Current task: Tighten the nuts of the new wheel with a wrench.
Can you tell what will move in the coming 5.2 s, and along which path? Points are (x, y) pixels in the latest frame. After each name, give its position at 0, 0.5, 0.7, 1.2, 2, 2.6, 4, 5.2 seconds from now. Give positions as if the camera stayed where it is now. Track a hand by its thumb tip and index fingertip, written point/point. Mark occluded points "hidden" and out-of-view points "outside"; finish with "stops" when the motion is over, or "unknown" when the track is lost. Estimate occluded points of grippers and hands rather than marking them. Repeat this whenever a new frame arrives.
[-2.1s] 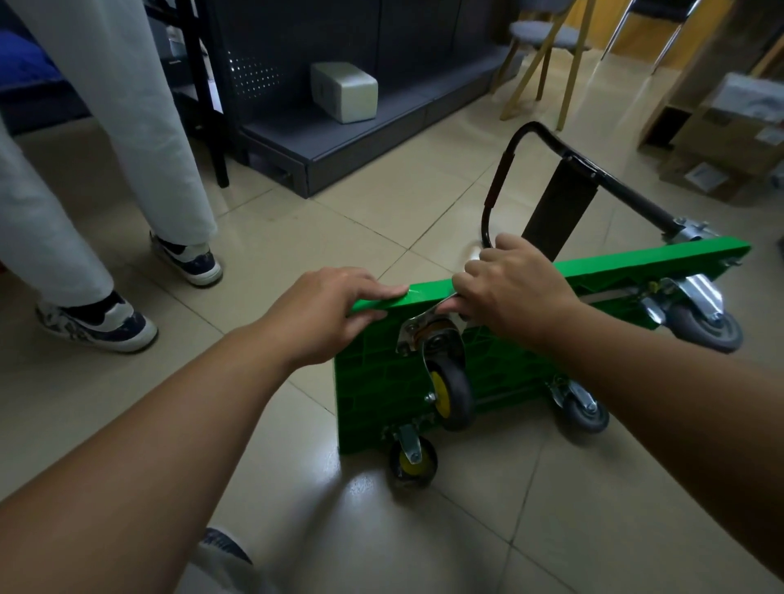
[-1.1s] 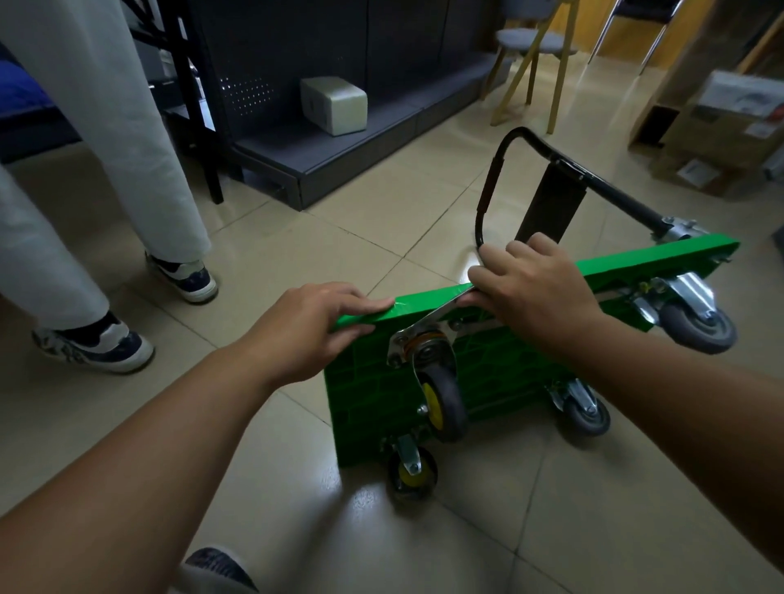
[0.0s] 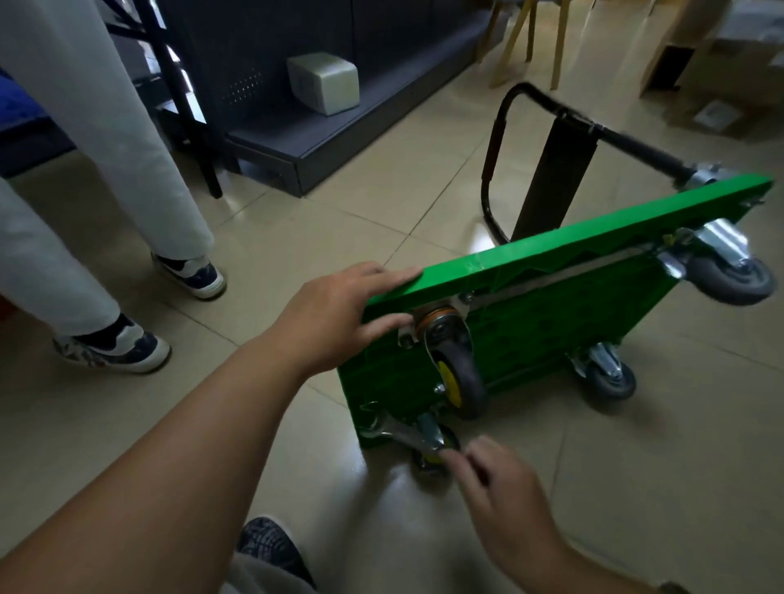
green platform handcart: (527, 306) (519, 315) (511, 313) (499, 313) (493, 315) (487, 316) (498, 312) (488, 316)
silver open-end wrench: (423, 443) (428, 403) (423, 395) (411, 383) (413, 371) (410, 371) (400, 369) (406, 372)
left hand: (408, 314)/(420, 264) (414, 307)/(423, 258) (412, 304)/(420, 256) (408, 303)/(416, 256) (412, 301)/(417, 254) (419, 312)/(419, 253) (418, 278)/(427, 252) (418, 278)/(428, 252)
right hand: (448, 453)/(466, 483) (442, 421)/(424, 447) (430, 407)/(413, 425) (412, 387)/(403, 401) (410, 375)/(407, 395) (409, 376)/(406, 384) (396, 367)/(373, 369) (407, 379)/(396, 387)

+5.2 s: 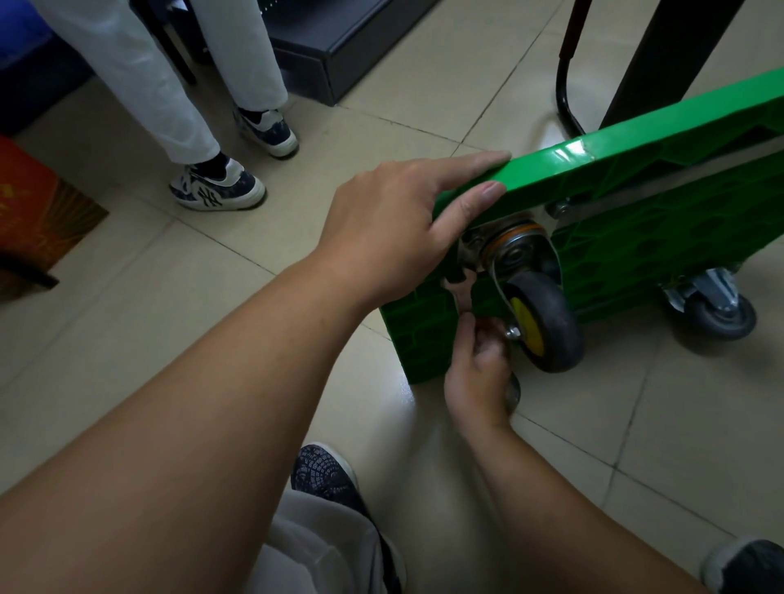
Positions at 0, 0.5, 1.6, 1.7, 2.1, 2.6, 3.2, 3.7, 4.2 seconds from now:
silver open-end wrench: (464, 309) (463, 314) (462, 310) (464, 309) (457, 307) (460, 304) (470, 357) (518, 455) (514, 450)
right hand: (465, 317)/(451, 327) (462, 324)/(449, 334) (456, 317)/(444, 337) (459, 315)/(445, 338) (454, 312)/(436, 333) (454, 312)/(429, 321) (468, 355)/(460, 377) (519, 457)/(531, 468) (529, 475)/(523, 465)

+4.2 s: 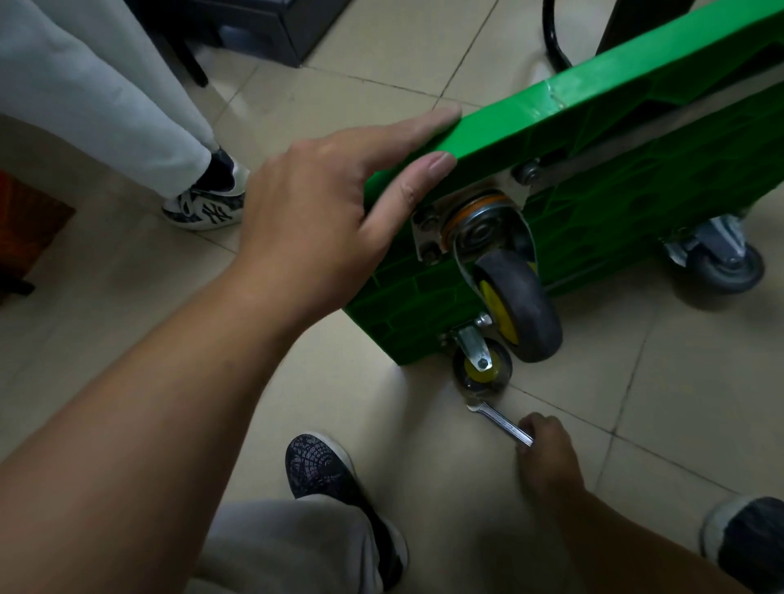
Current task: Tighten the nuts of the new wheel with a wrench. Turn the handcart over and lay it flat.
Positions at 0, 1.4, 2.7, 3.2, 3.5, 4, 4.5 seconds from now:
green platform handcart: (588, 190) (614, 178) (755, 145) (750, 126) stops
silver open-end wrench: (508, 426) (531, 465) hidden hidden hidden hidden hidden
left hand: (435, 146)/(445, 95) (455, 154)/(466, 104) unknown
right hand: (525, 448)/(519, 439) (591, 307)/(607, 310) unknown

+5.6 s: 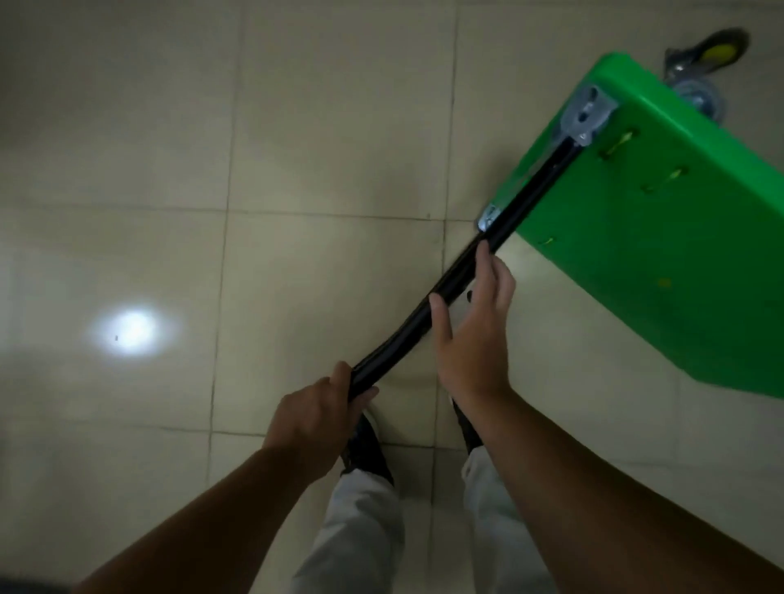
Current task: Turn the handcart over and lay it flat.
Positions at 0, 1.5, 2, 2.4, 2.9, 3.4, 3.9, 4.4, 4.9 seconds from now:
green platform handcart: (649, 233) outside outside (700, 251) (618, 329) (393, 385) (129, 393) outside outside
left hand: (375, 386)/(346, 387) outside outside (755, 348)/(775, 305) (386, 436)/(424, 331) unknown
right hand: (440, 289)/(485, 245) (723, 448)/(715, 439) outside outside outside outside outside outside outside

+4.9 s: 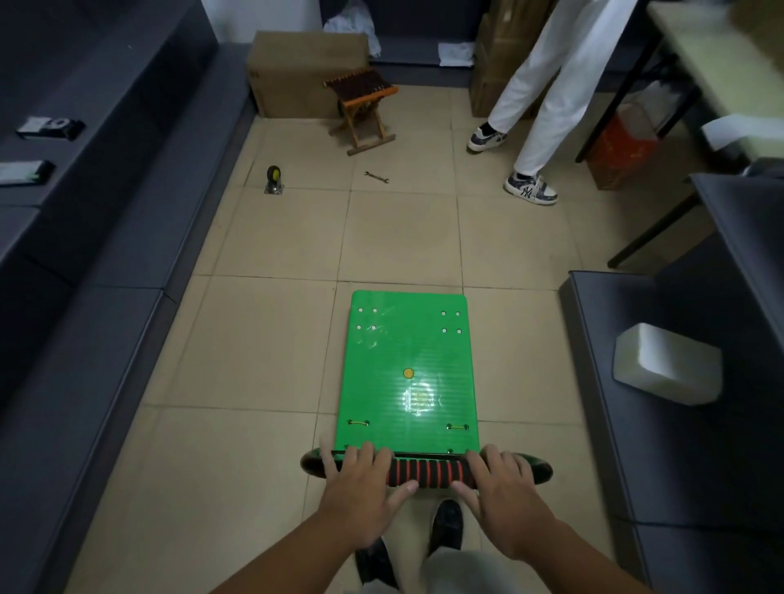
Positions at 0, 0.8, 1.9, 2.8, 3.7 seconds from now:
green platform handcart: (408, 376) (429, 281) (434, 139) (411, 213) (434, 376)
left hand: (417, 481)/(388, 458) (419, 331)/(386, 333) (407, 170)/(398, 164) (396, 238)/(393, 227) (387, 460)/(386, 434)
right hand: (456, 475)/(472, 468) (453, 332)/(460, 352) (445, 178)/(452, 174) (451, 252)/(454, 245) (475, 472)/(469, 442)

